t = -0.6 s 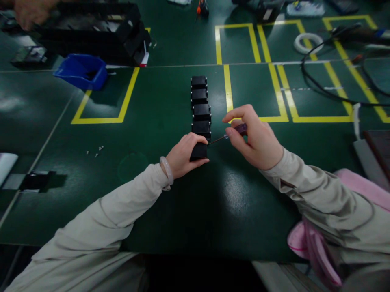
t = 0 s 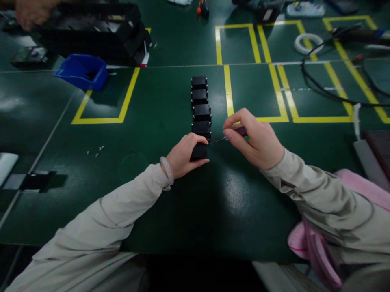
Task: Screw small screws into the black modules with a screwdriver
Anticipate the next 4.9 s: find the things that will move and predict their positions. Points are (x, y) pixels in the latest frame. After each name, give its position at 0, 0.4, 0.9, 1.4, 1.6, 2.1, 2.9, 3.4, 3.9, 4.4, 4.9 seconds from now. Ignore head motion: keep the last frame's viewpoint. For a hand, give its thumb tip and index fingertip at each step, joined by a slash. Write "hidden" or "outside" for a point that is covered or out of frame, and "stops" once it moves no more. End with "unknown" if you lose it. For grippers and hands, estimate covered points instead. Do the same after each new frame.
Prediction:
right hand: (226, 132)/(224, 129) (226, 133)/(223, 127) (228, 131)/(224, 128) (229, 126)/(227, 118) (225, 124)/(225, 121) (229, 123)/(230, 123) (230, 125)/(230, 127) (230, 124)/(229, 126) (232, 125)/(229, 126) (232, 125)/(228, 123) (229, 128)/(228, 126)

